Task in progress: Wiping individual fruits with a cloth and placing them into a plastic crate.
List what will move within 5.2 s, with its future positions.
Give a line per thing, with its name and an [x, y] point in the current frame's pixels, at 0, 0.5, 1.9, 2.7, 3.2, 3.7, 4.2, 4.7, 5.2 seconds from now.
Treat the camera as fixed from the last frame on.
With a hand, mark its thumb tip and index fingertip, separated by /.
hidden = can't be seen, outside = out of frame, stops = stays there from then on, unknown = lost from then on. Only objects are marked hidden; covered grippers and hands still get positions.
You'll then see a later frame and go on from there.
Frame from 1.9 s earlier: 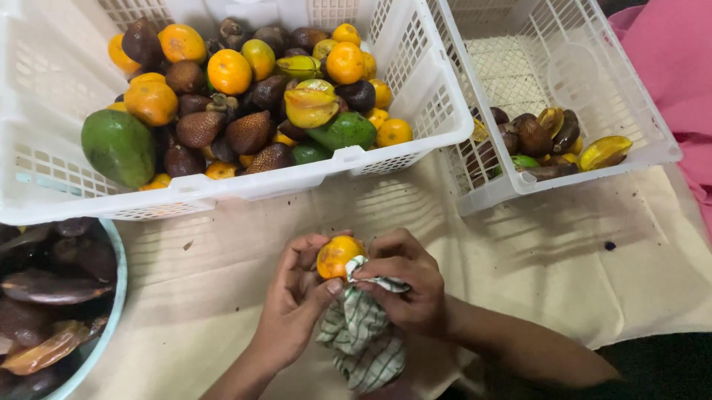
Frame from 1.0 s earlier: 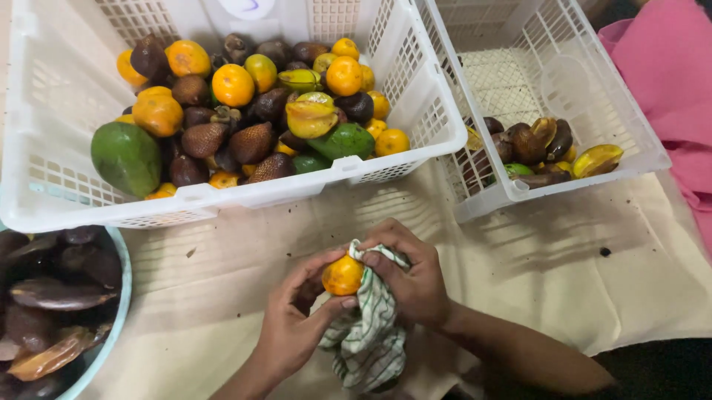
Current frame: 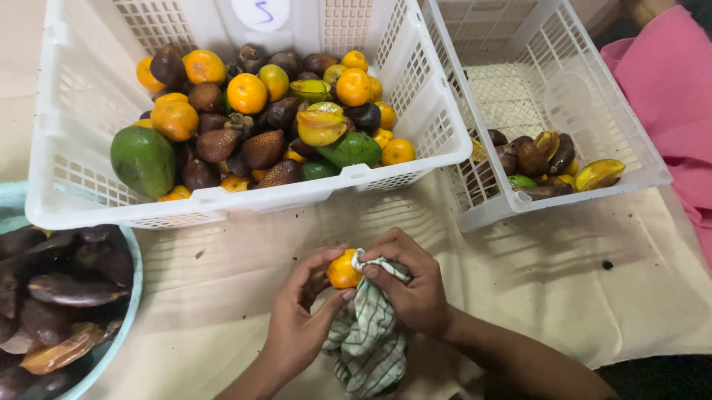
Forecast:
left hand: [350, 291]/[339, 254] [353, 295]/[339, 259] [349, 292]/[333, 257] [344, 288]/[330, 255] [347, 293]/[334, 262] [354, 297]/[337, 263] [350, 301]/[343, 273] [350, 291]/[342, 250] [349, 289]/[338, 246]
right hand: [365, 266]/[360, 259] [368, 268]/[361, 259] [367, 273]/[362, 263] [361, 285]/[355, 274] [367, 285]/[360, 276] [374, 258]/[365, 255] [369, 259]/[363, 255] [367, 268]/[364, 258] [369, 262]/[363, 253]

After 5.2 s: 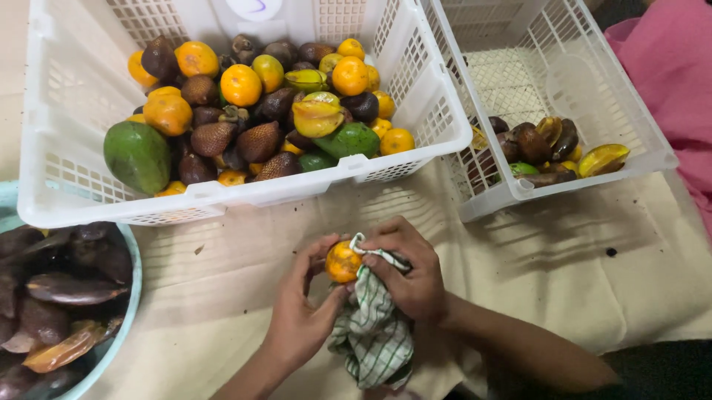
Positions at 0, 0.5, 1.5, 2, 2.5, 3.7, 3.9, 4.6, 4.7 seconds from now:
small orange tangerine: [344, 261] [325, 228] [330, 238] [328, 236] [328, 235] [326, 242] [324, 235] [319, 245] [324, 248]
green and white checked cloth: [373, 327] [366, 310] [368, 303] [367, 305] [366, 307] [362, 299] [352, 288] [358, 309] [360, 303]
left hand: [349, 282]/[337, 239] [333, 239]/[315, 212] [337, 249]/[324, 217] [337, 250]/[325, 217] [337, 251]/[321, 218] [331, 254]/[325, 222] [332, 253]/[322, 223] [325, 260]/[327, 226] [329, 262]/[330, 228]
right hand: [369, 255]/[363, 245] [343, 230]/[341, 218] [348, 220]/[343, 215] [348, 221]/[341, 219] [345, 224]/[340, 222] [343, 220]/[338, 222] [344, 227]/[339, 226] [334, 241]/[331, 236] [340, 230]/[338, 228]

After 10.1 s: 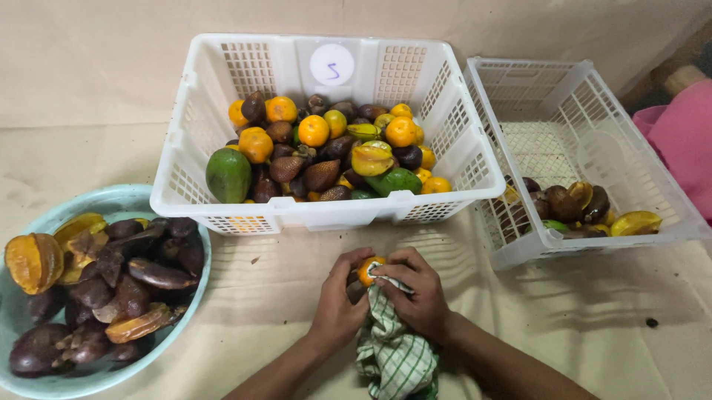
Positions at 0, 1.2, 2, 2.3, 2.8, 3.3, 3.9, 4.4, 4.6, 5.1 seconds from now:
small orange tangerine: [372, 270] [356, 253] [382, 260] [389, 269] [374, 272] [388, 263] [378, 255] [378, 259] [380, 259] [373, 263]
brown snake fruit: [355, 287] [337, 273] hidden hidden hidden hidden hidden hidden hidden hidden
left hand: [372, 286]/[373, 256] [368, 270]/[348, 238] [391, 288]/[369, 238] [389, 291]/[380, 249] [369, 271]/[371, 265] [392, 289]/[379, 242] [385, 275]/[368, 252] [388, 281]/[372, 235] [391, 280]/[372, 238] [383, 275]/[368, 262]
right hand: [381, 275]/[377, 267] [386, 286]/[381, 262] [399, 255]/[390, 273] [404, 246]/[393, 276] [383, 286]/[375, 241] [399, 257]/[389, 260] [388, 277]/[378, 233] [391, 257]/[376, 246] [393, 257]/[380, 246] [372, 290]/[373, 244]

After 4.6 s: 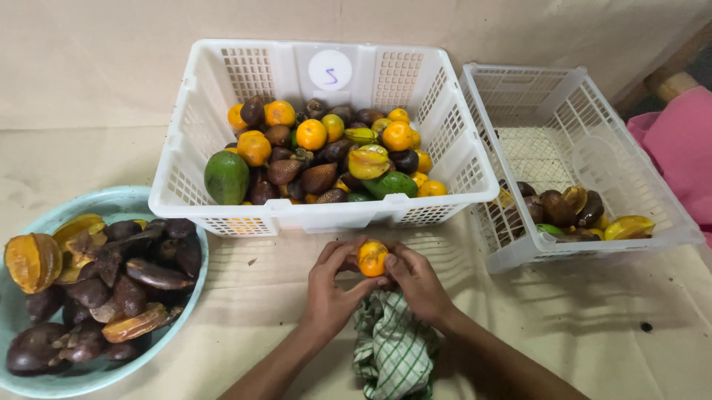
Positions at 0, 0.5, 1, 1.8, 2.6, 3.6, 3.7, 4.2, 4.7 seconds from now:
small orange tangerine: [373, 258] [366, 262] [383, 260] [369, 261] [368, 271] [421, 169] stops
small dark fruit: [524, 190] [524, 190] [524, 190] [524, 190] [524, 190] [524, 190] [524, 190] [524, 190] [523, 171]
left hand: [383, 278]/[365, 237] [376, 274]/[361, 261] [389, 290]/[371, 242] [374, 274]/[356, 250] [360, 279]/[359, 267] [383, 280]/[370, 274] stops
right hand: [385, 256]/[373, 245] [365, 288]/[366, 243] [403, 253]/[379, 264] [377, 276]/[369, 256] [367, 294]/[368, 247] [435, 170]/[422, 136] [459, 135]/[453, 110] [540, 181]/[527, 172] [519, 182]/[520, 171]

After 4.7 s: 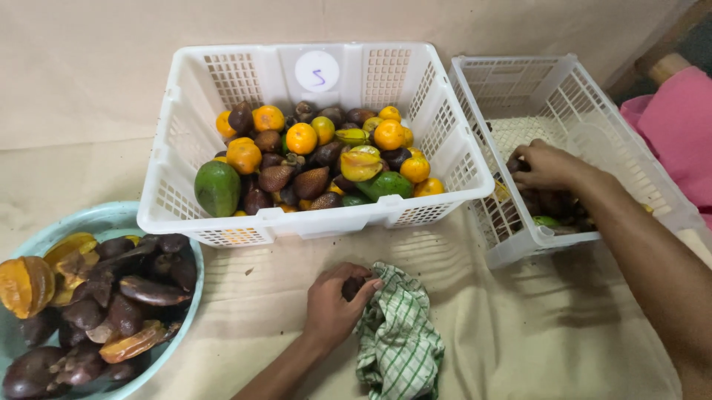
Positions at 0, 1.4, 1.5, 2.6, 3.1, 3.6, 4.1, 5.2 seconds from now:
brown snake fruit: [354, 288] [355, 251] [356, 251] [367, 261] [368, 265] [365, 257] stops
small dark fruit: [517, 166] [398, 268] [409, 257] hidden hidden hidden hidden hidden
left hand: [379, 280]/[368, 278] [353, 257]/[358, 249] [357, 259]/[359, 251] [363, 267]/[371, 248] [361, 270]/[372, 250] [357, 268]/[368, 248] [358, 268]/[368, 248] [364, 272]/[365, 244]
right hand: [515, 174]/[515, 163] [383, 271]/[385, 264] [388, 259]/[391, 250] [380, 254]/[379, 248] [389, 243]/[386, 236] [377, 261]/[371, 256] [382, 254]/[377, 249] [390, 244]/[387, 237]

